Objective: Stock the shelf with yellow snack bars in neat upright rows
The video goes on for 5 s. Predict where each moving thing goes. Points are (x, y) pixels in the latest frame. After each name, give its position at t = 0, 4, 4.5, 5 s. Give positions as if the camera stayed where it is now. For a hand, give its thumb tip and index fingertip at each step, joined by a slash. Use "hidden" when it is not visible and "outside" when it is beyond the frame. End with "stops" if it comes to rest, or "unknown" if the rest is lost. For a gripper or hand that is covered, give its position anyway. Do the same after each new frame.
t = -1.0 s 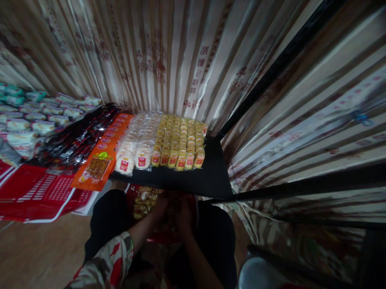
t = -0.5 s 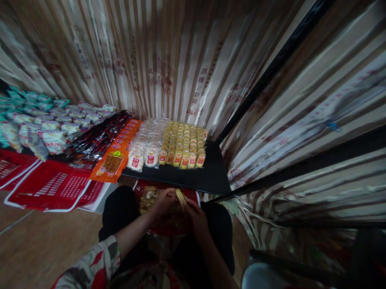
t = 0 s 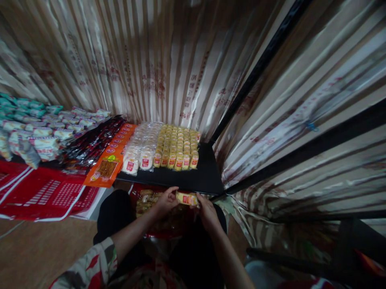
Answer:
yellow snack bar with red label: (187, 199) (199, 140) stops
right hand: (197, 193)/(190, 195) (202, 179)/(201, 168) (177, 203)/(172, 198) unknown

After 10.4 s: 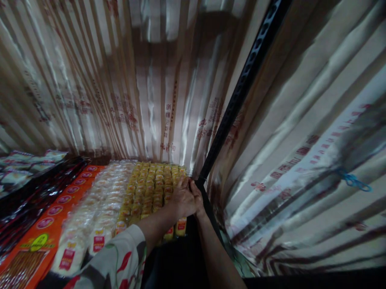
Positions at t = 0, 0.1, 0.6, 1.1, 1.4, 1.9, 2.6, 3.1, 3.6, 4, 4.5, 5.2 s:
right hand: (195, 189)/(189, 181) (196, 190)/(189, 179) (192, 179)/(185, 180) (203, 194)/(197, 189) (197, 242)/(196, 226) (172, 246)/(180, 227) (168, 254)/(163, 235) (180, 253)/(176, 242) (180, 245)/(176, 234) (176, 227)/(168, 214) (172, 203)/(163, 194) (171, 191)/(164, 191)

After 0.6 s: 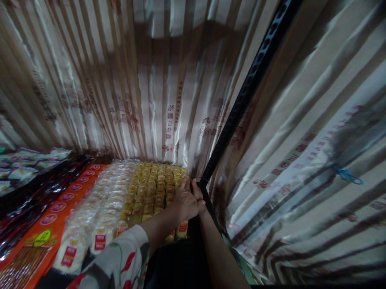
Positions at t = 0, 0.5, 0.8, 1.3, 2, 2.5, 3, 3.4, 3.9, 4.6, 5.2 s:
left hand: (203, 200)/(195, 198) (211, 221)/(205, 201) outside/(172, 280) outside outside/(159, 283) (173, 267)/(175, 249) (173, 265)/(175, 243) (176, 259)/(176, 237) (174, 255)/(174, 233) stops
right hand: (194, 180)/(186, 180) (204, 195)/(199, 190) (198, 243)/(197, 227) (173, 247)/(181, 228) (168, 255)/(163, 236) (180, 254)/(177, 243) (181, 247)/(177, 235) (177, 228)/(169, 214) (173, 204)/(164, 194) (173, 191)/(166, 191) (174, 182)/(167, 176)

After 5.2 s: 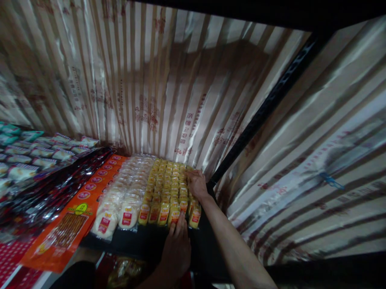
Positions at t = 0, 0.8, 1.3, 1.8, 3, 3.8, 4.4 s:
yellow snack bar with red label: (195, 217) (195, 217) (195, 217) (195, 217) (192, 211) stops
left hand: (187, 237)/(187, 221) (187, 236)/(187, 220) (189, 235)/(187, 220) (188, 234)/(187, 220) (186, 237)/(188, 220) (193, 238)/(196, 222) (194, 238)/(195, 222)
right hand: (190, 180)/(183, 174) (187, 175)/(182, 171) (186, 173)/(182, 169) (182, 169)/(183, 166) (193, 218)/(195, 210) (200, 221)/(197, 214) (203, 195)/(195, 189)

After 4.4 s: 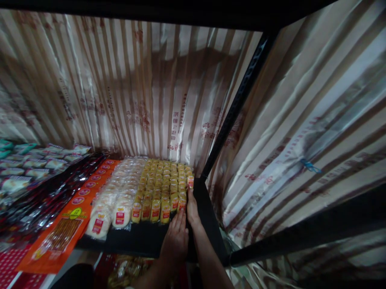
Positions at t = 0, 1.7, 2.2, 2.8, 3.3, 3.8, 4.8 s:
yellow snack bar with red label: (190, 182) (190, 182) (190, 182) (190, 182) (196, 185) (193, 191) (191, 178)

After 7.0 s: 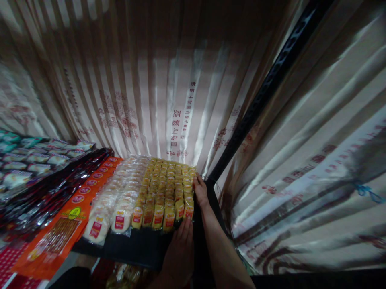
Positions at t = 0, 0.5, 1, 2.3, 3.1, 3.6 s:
left hand: (185, 244)/(193, 225) (185, 245)/(192, 226) (184, 245)/(194, 226) outside/(183, 280) outside (128, 284)/(130, 273)

